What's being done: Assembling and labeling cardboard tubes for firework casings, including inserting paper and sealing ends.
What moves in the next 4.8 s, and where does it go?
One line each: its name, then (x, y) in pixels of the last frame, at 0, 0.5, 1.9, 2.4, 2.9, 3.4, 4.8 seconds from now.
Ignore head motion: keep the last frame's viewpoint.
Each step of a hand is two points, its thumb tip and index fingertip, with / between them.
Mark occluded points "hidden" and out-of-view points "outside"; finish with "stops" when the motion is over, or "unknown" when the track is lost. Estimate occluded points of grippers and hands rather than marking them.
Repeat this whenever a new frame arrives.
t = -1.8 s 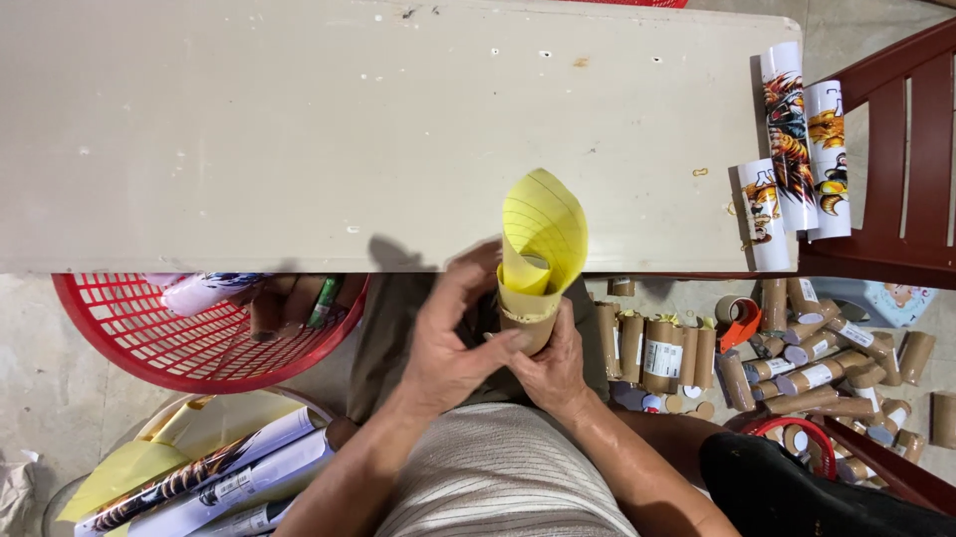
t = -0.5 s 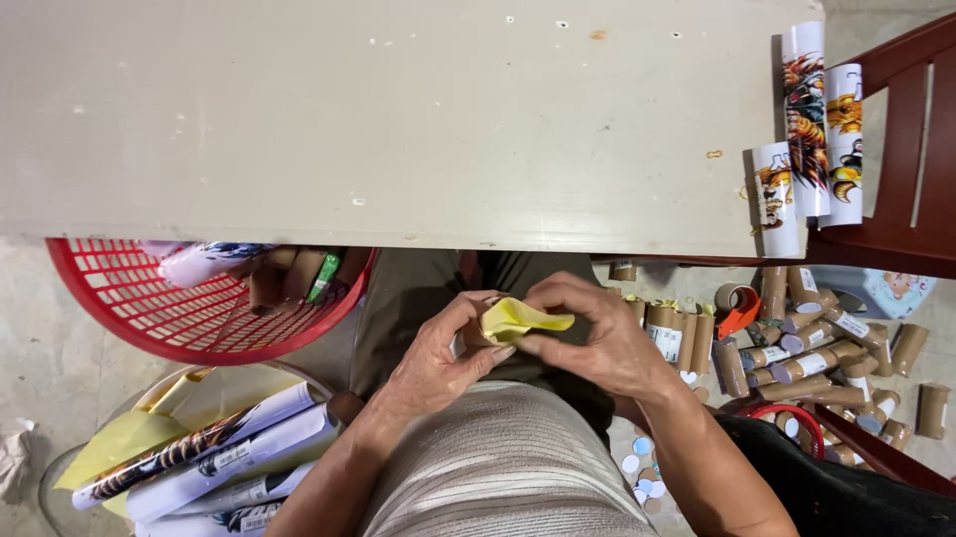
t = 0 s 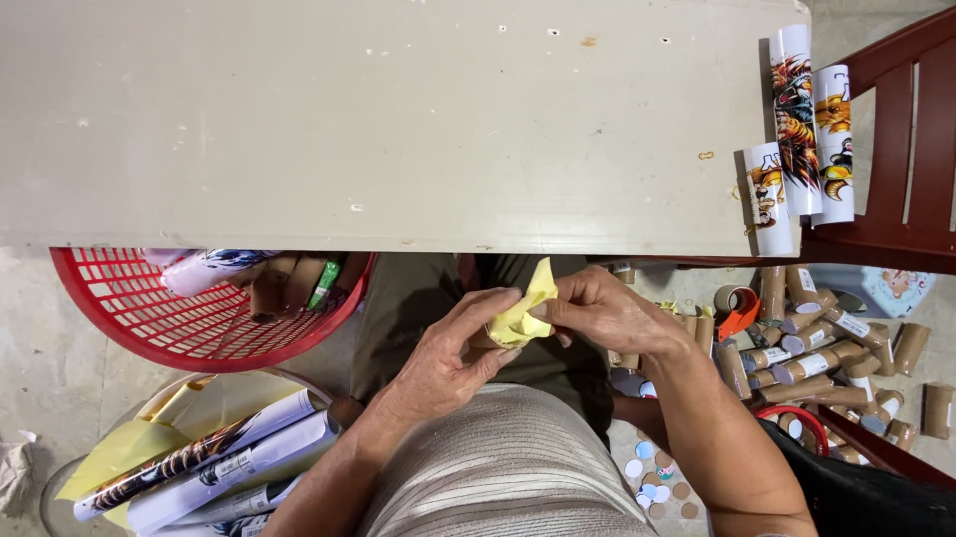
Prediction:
cardboard tube with white label: (497, 334) (469, 325) (442, 330) (532, 297) (695, 327) (796, 356) (656, 318)
yellow paper sheet: (524, 309) (490, 317) (458, 326) hidden hidden hidden hidden
left hand: (512, 354)/(511, 291) (499, 345)/(489, 310) (429, 309)/(459, 303) (405, 262)/(437, 240) (503, 252)/(508, 233) (450, 268)/(461, 256) (373, 300)/(388, 306)
right hand: (532, 313)/(538, 330) (518, 334)/(495, 310) (494, 327)/(493, 310) (569, 268)/(516, 262) (574, 337)/(538, 306) (739, 352)/(725, 358) (616, 331)/(630, 333)

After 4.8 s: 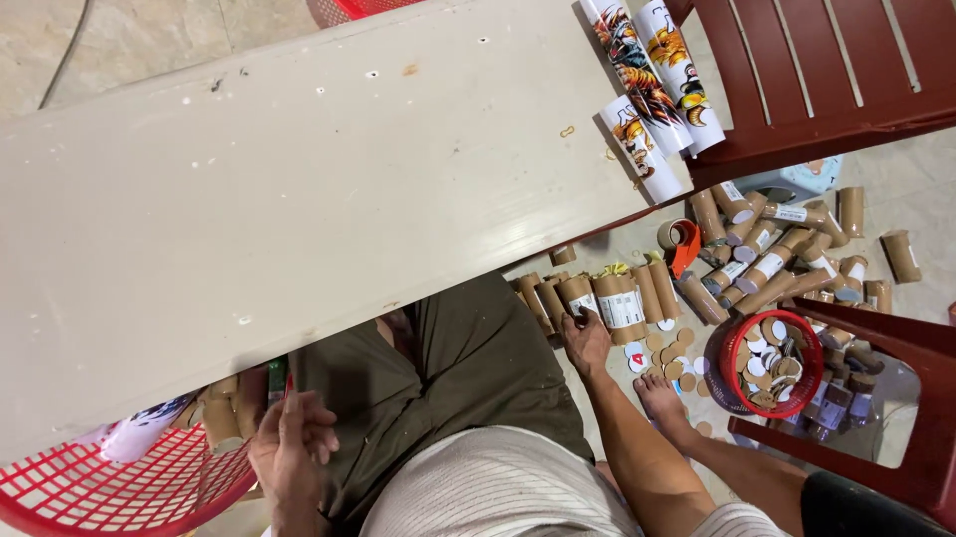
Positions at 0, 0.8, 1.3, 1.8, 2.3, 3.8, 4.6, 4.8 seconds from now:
cardboard tube with white label: (578, 298) (614, 323) (614, 323) (614, 323) (614, 323) (591, 298) (519, 142) (520, 165)
second cardboard tube with white label: (618, 306) (618, 306) (618, 306) (618, 306) (618, 306) (618, 298) (571, 123) (575, 153)
left hand: (290, 402)/(312, 400) (391, 397)/(390, 398) (401, 395)/(399, 396) (401, 394)/(402, 395) (421, 387)/(421, 389) (408, 389)/(402, 397) (409, 396)/(399, 393) (416, 385)/(409, 381)
right hand: (566, 316)/(583, 310) (685, 375)/(690, 379) (700, 395)/(717, 396) (700, 389)/(727, 392) (634, 353)/(674, 344) (581, 320)/(611, 305) (508, 186)/(555, 138) (514, 256)/(553, 229)

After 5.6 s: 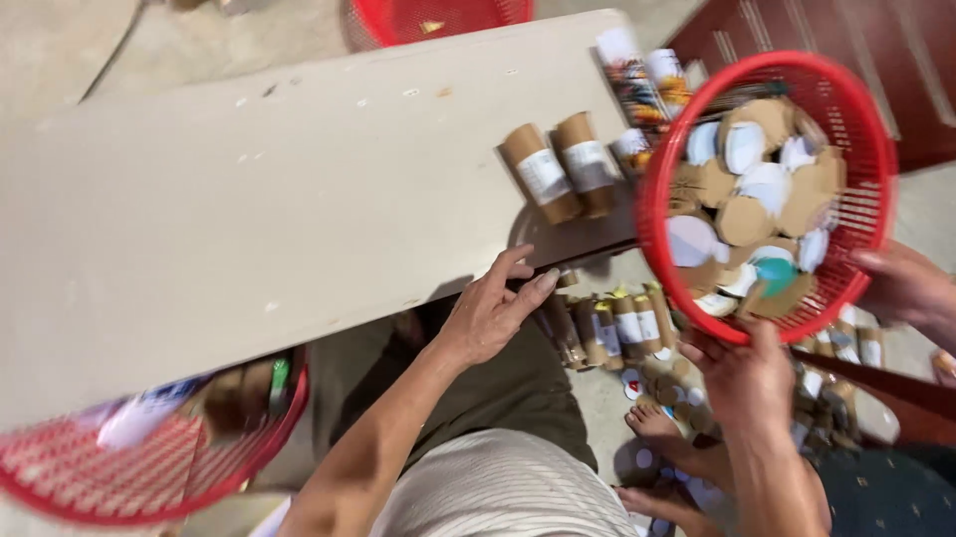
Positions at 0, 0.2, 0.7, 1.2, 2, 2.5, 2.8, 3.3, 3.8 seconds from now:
cardboard tube with white label: (541, 175) (541, 175) (541, 175) (541, 175) (541, 175) (475, 225) (460, 243) (419, 260) (421, 262)
yellow paper sheet: hidden hidden hidden hidden hidden (514, 248) (462, 238) (423, 252) (425, 254)
second cardboard tube with white label: (587, 164) (587, 164) (587, 164) (587, 164) (587, 164) (587, 164) (587, 164) (551, 182) (485, 230)
red basket of cardboard discs: (766, 201) (607, 186) (345, 217) (348, 230) (315, 204) (260, 195) stops
left hand: (546, 284)/(526, 252) (396, 349)/(400, 317) outside (246, 526)/(245, 527) (275, 286)/(278, 285) (304, 337)/(285, 333) (457, 280)/(423, 212) (446, 272)/(409, 244) (442, 277)/(413, 250)
right hand: (744, 318)/(715, 306) (646, 305)/(623, 297) (424, 282)/(415, 286) (453, 298)/(448, 301) (527, 240)/(557, 218) (490, 259)/(518, 221) (451, 262)/(459, 203) (549, 208)/(592, 180) (498, 259)/(523, 225)

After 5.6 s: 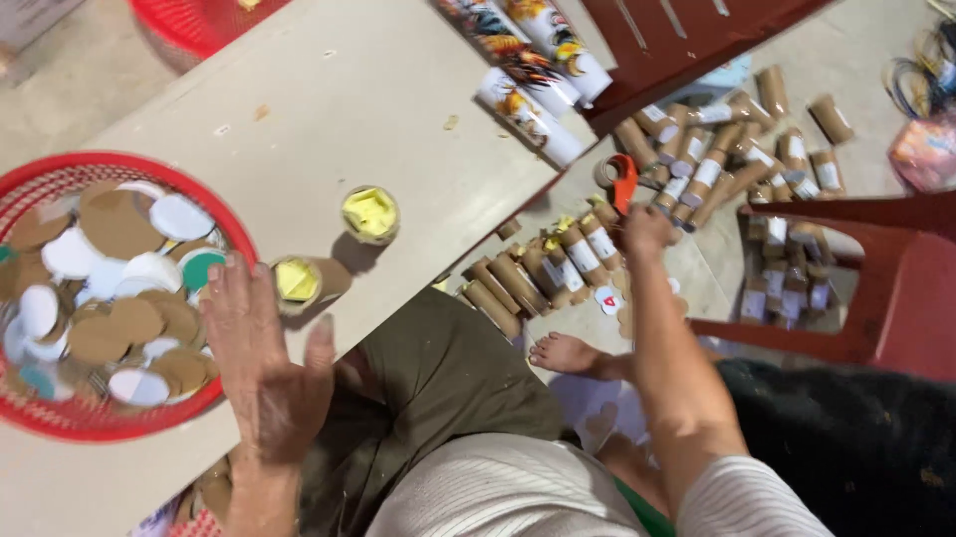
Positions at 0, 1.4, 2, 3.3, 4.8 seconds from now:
brown cardboard disc: hidden (308, 268) (301, 267) (296, 265) (284, 267)
left hand: (324, 327)/(257, 275) (296, 262)/(286, 246) (283, 259)/(271, 238) (330, 286)/(263, 244) (331, 390)/(303, 360)
right hand: (642, 219)/(640, 222) (330, 310)/(334, 239) (324, 294)/(331, 245) (321, 294)/(333, 244) (627, 236)/(630, 239)

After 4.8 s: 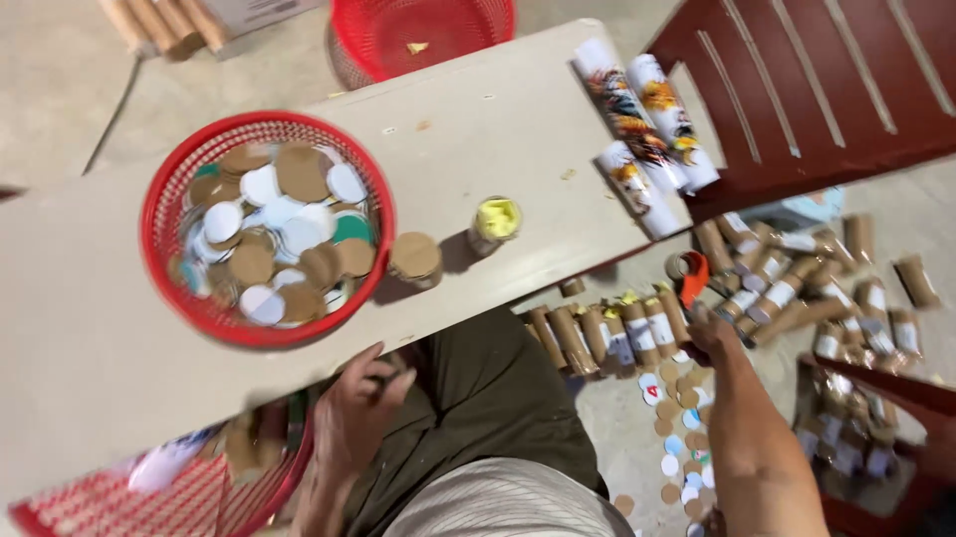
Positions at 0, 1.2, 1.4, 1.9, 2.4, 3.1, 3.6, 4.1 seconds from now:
left hand: (402, 378)/(382, 343) (247, 392)/(302, 390) (355, 386)/(373, 382) (377, 390)/(338, 339) (397, 263)/(335, 200) (415, 278)/(372, 218) (419, 286)/(386, 221) (418, 276)/(379, 221)
right hand: (695, 315)/(698, 318) (687, 305)/(689, 295) (683, 307)/(683, 305) (683, 279)/(693, 263) (404, 257)/(405, 180) (404, 269)/(406, 202) (420, 279)/(430, 208) (604, 284)/(610, 264)

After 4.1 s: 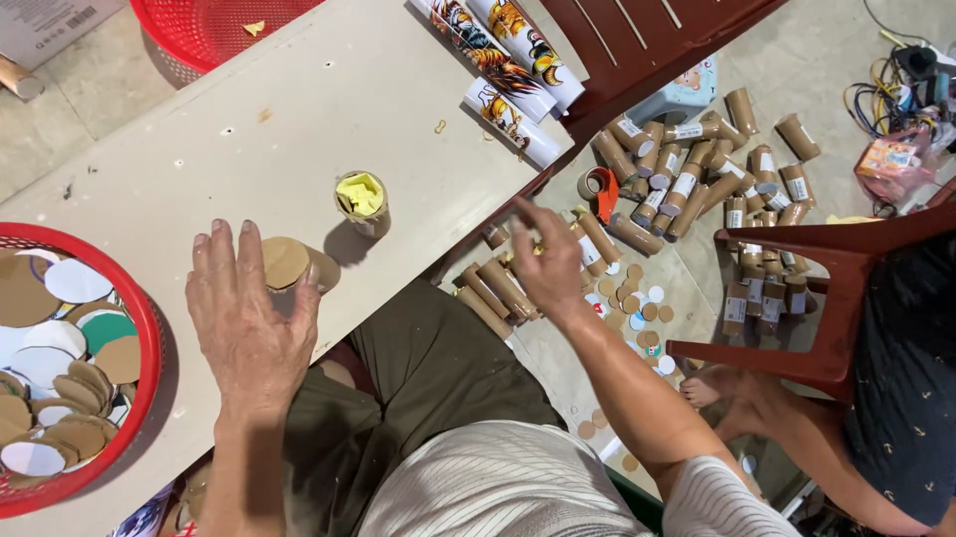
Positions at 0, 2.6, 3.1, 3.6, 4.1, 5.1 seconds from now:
orange tape dispenser: (599, 189) (599, 189) (624, 228) (637, 283) (542, 403) (583, 416)
right hand: (515, 226)/(517, 204) (539, 217)/(556, 204) (602, 227)/(609, 224) (625, 343)/(628, 323) (582, 486)/(570, 458) (619, 430)/(591, 438)

